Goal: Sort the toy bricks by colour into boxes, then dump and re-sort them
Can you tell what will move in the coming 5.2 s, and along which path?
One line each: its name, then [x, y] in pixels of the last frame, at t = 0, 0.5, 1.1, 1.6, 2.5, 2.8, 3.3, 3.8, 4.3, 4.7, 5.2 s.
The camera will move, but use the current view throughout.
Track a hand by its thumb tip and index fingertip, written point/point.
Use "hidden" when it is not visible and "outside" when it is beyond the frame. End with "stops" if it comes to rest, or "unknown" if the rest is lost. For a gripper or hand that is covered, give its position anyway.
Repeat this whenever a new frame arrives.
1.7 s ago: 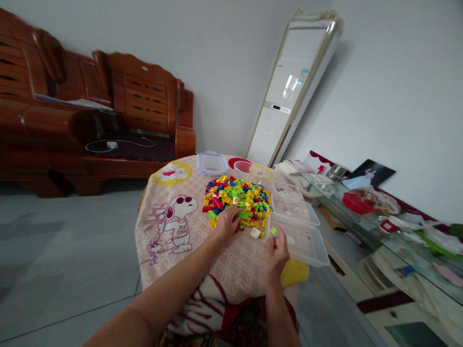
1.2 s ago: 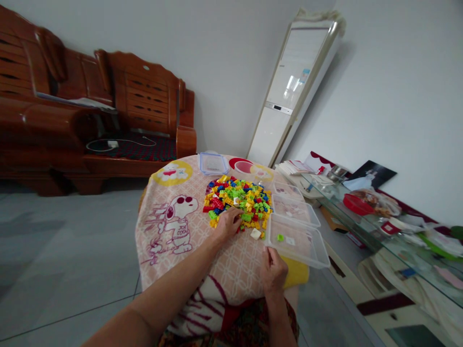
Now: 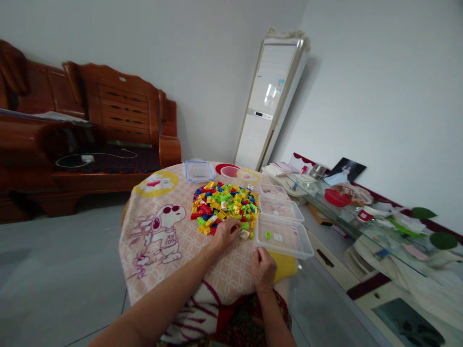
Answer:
long lime green brick: hidden [244, 227] [273, 241] stops
small lime green brick: hidden hidden hidden hidden hidden hidden [258, 230] [266, 239] stops
left hand: [239, 229]/[241, 229] [244, 229]/[247, 228] [233, 222]/[239, 219] [246, 235]/[250, 231] [251, 238]/[253, 236] [251, 240]/[252, 238] [257, 232]/[263, 227] [233, 223]/[238, 218] [232, 231]/[235, 228] [231, 228]/[236, 223] [256, 233]/[264, 230]

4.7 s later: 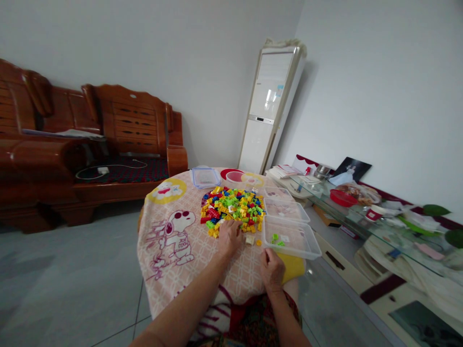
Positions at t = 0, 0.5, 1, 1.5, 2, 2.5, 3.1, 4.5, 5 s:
lime green toy brick: [210, 226] [210, 226] [210, 226] [208, 224] [207, 224] [211, 224] [254, 228] [269, 235] [269, 235]
left hand: [239, 231]/[243, 226] [263, 235]/[271, 232] [230, 222]/[235, 216] [212, 224]/[210, 222] [210, 226]/[210, 220] [209, 221]/[209, 218] [248, 230]/[251, 227] [229, 218]/[231, 208] [227, 216]/[231, 212]

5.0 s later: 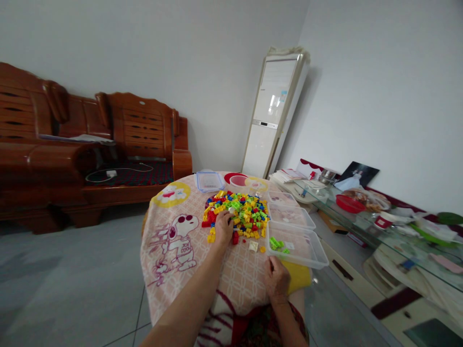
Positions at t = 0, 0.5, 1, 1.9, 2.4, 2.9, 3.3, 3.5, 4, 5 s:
left hand: [231, 221]/[235, 216] [232, 223]/[236, 222] [231, 223]/[237, 215] [245, 225]/[249, 222] [250, 229]/[257, 219] [247, 225]/[248, 228] [244, 226]/[247, 216] [245, 226]/[246, 225] [243, 227]/[247, 220] [265, 239]/[273, 233]

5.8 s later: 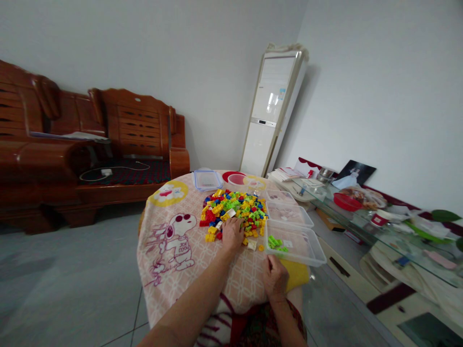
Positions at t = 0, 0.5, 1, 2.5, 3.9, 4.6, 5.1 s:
left hand: [242, 227]/[244, 220] [260, 233]/[264, 226] [261, 234]/[267, 228] [248, 226]/[251, 223] [264, 240]/[267, 236] [254, 223]/[255, 220] [268, 237]/[273, 232]

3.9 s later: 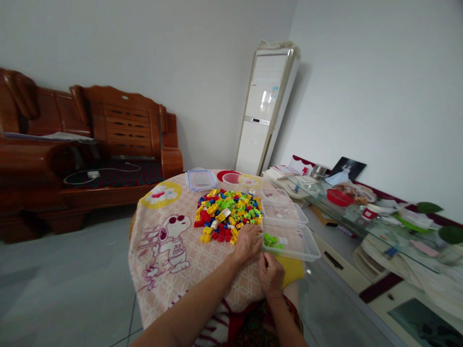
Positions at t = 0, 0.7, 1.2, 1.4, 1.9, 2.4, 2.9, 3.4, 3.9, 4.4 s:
left hand: [260, 238]/[263, 234] [249, 222]/[251, 219] [264, 235]/[268, 230] [263, 235]/[268, 230] [252, 228]/[254, 224] [254, 226]/[254, 223] [261, 230]/[263, 226] [236, 218]/[237, 216] [228, 215]/[227, 209] [233, 218]/[233, 207]

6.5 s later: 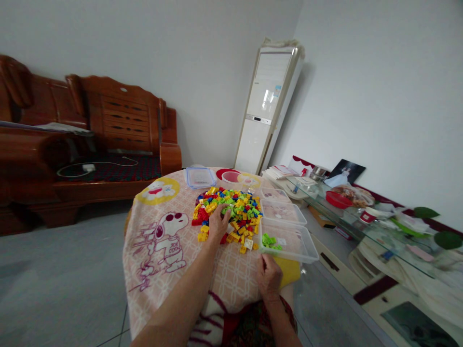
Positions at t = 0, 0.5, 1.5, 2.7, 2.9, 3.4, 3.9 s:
left hand: [229, 210]/[228, 207] [230, 211]/[230, 207] [232, 216]/[232, 211] [258, 230]/[261, 224] [263, 236]/[267, 229] [234, 223]/[237, 222] [233, 226]/[238, 223]

